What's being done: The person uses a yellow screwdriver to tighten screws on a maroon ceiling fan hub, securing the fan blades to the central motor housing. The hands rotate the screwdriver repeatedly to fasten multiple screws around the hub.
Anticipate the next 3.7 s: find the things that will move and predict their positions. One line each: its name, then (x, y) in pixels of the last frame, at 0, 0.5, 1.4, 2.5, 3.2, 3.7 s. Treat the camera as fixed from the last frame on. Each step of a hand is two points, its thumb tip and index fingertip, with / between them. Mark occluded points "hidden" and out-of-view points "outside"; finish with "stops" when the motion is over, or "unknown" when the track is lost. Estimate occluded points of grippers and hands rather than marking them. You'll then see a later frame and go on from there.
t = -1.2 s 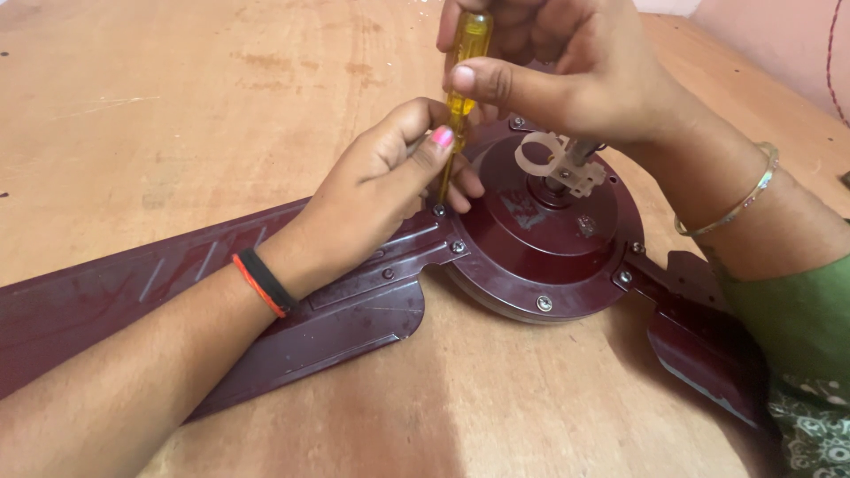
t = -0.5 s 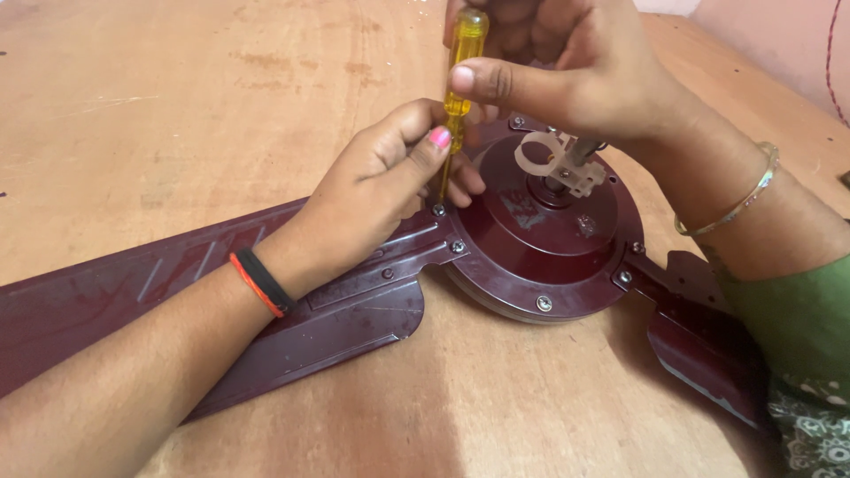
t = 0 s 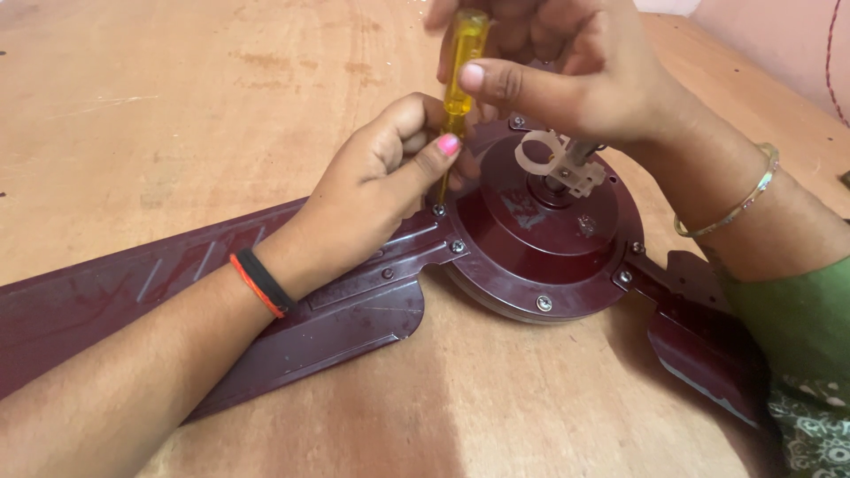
left hand: (451, 142)/(465, 143) (460, 139)/(473, 134) (456, 138)/(477, 128) (440, 130)/(468, 134) (443, 131)/(469, 130) (447, 142)/(472, 132)
right hand: (467, 77)/(450, 29) (452, 85)/(454, 34) (460, 70)/(453, 49) (466, 70)/(448, 30) (468, 72)/(438, 21) (458, 80)/(448, 30)

